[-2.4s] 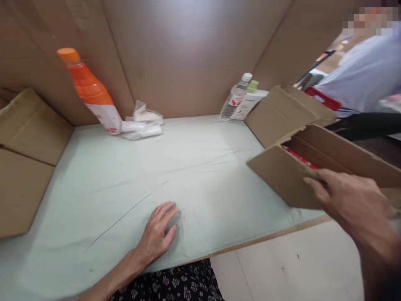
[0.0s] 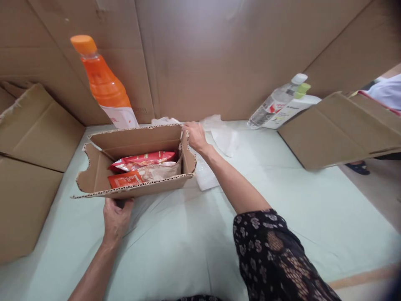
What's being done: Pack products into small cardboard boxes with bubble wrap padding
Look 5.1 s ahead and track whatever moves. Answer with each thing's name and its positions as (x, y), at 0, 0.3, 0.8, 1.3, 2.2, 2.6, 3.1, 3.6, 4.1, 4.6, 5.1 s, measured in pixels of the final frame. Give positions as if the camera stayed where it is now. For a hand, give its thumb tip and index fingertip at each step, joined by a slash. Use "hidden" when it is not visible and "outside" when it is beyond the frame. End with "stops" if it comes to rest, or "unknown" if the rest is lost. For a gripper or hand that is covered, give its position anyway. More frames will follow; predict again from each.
small cardboard box with snack packets: (138, 164) (139, 164) (135, 166) (143, 164) (159, 161) (164, 139) stops
bubble wrap strip: (206, 171) (206, 171) (206, 171) (206, 171) (206, 171) (206, 171) (203, 246) (198, 253) (153, 271) outside (152, 259)
crumpled white wrapping sheets: (210, 131) (206, 130) (173, 113) (166, 117) (166, 117) hidden hidden hidden hidden hidden hidden
right hand: (185, 134)/(179, 134) (211, 128)/(216, 122) (186, 104)/(184, 104) unknown

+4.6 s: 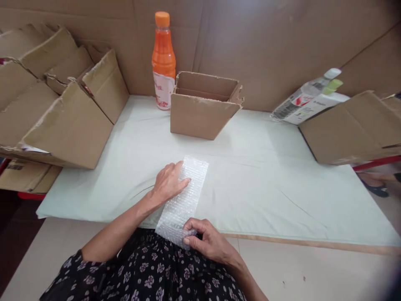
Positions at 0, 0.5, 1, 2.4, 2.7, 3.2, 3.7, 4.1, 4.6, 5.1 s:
small cardboard box with snack packets: (204, 106) (204, 106) (204, 106) (204, 106) (204, 106) (204, 106) (204, 106) (204, 106) (207, 111) (194, 132)
bubble wrap strip: (183, 201) (188, 176) (190, 170) (181, 175) (183, 190) (179, 195) (196, 188) (198, 187) (201, 190) (232, 111)
left hand: (183, 177)/(182, 164) (186, 156)/(190, 143) (173, 185)/(177, 171) (170, 188)/(174, 178) (171, 195)/(175, 183) (173, 192)/(168, 174) (191, 187)/(196, 169) (191, 151)/(200, 129) (184, 118)/(198, 107) (169, 151)/(180, 147)
right hand: (184, 239)/(187, 238) (192, 214)/(191, 215) (194, 189)/(195, 180) (186, 200)/(184, 189) (192, 199)/(189, 190) (186, 196)/(184, 190) (197, 191)/(194, 188) (200, 188)/(199, 191) (205, 193)/(205, 196) (220, 120)/(217, 122)

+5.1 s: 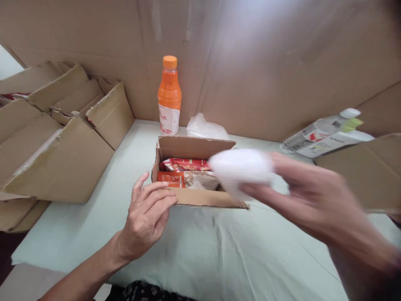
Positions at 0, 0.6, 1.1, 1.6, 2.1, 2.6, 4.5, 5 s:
small cardboard box with snack packets: (195, 174) (197, 166) (225, 175) (126, 146) (128, 116) stops
small cardboard box with white carton: (363, 171) (363, 171) (363, 171) (363, 171) (363, 171) (363, 171) (226, 208) (193, 167)
bubble wrap strip: (241, 170) (189, 177) (216, 188) (143, 144) hidden hidden hidden hidden
bubble wrap strip: hidden hidden hidden (200, 139) (200, 139) (200, 139) (200, 139) (220, 144)
left hand: (165, 201)/(178, 201) (148, 194)/(141, 175) (183, 214)/(173, 184) (143, 196)/(125, 178) (148, 151)/(135, 144) (161, 167)/(154, 157) (173, 216)/(173, 211) (169, 186)/(163, 179)
right hand: (226, 178)/(222, 175) (243, 171)/(237, 168) (229, 196)/(232, 194) (154, 160)/(156, 143) (145, 161)/(143, 146) (157, 192)/(156, 178) (243, 241)/(238, 234) (234, 172)/(228, 171)

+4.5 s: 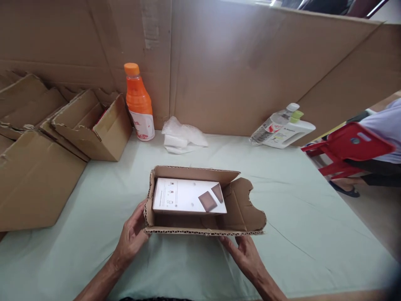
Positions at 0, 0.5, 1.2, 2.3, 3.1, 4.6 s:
small cardboard box with white carton: (202, 202) (171, 161) (168, 165) (181, 143) stops
bubble wrap strip: (176, 143) (194, 145) (223, 147) (238, 151) (238, 151) (182, 216)
left hand: (149, 219)/(151, 214) (146, 190)/(141, 184) (146, 190)/(141, 185) (155, 177)/(147, 165) (152, 180)/(144, 166) (166, 225)/(171, 211)
right hand: (219, 231)/(216, 225) (207, 167)/(202, 167) (240, 155)/(235, 156) (217, 167)/(214, 161) (233, 200)/(224, 181) (193, 243)/(192, 218)

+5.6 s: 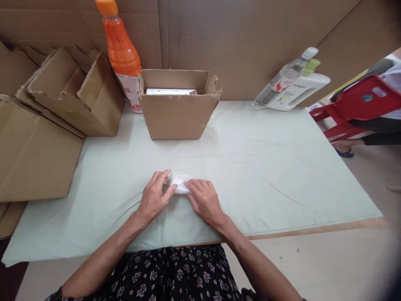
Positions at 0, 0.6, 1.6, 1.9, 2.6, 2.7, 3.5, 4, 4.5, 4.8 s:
small cardboard box with white carton: (178, 105) (178, 105) (182, 102) (181, 103) (181, 102) (180, 102) (181, 103) (210, 119) (55, 158) (52, 150)
bubble wrap strip: (180, 183) (183, 198) (218, 87) (210, 91) (205, 94) (204, 95) (205, 92) (229, 108) (68, 120) (68, 113)
left hand: (172, 185)/(170, 172) (177, 200)/(173, 174) (165, 108)/(171, 89) (164, 107)/(171, 94) (164, 107)/(172, 97) (163, 107)/(173, 97) (143, 125)/(132, 103) (177, 163)/(168, 138) (105, 207)/(72, 199) (110, 198)/(83, 188)
right hand: (188, 193)/(183, 184) (186, 194)/(183, 182) (220, 79)/(226, 75) (209, 93)/(215, 85) (206, 97)/(204, 95) (207, 98)/(205, 96) (228, 107)/(226, 101) (223, 136)/(226, 130) (125, 159)/(119, 144) (130, 172)/(124, 167)

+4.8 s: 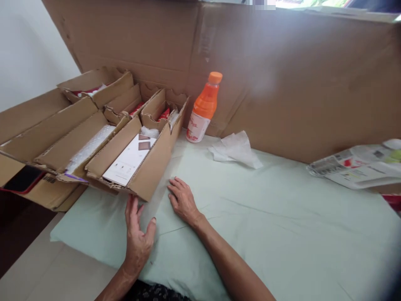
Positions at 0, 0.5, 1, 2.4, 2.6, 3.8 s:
left hand: (151, 218)/(135, 198) (158, 232)/(165, 220) (156, 236)/(163, 226) (183, 193)/(190, 190) stops
right hand: (170, 196)/(164, 188) (175, 208)/(172, 197) (169, 161)/(167, 161) unknown

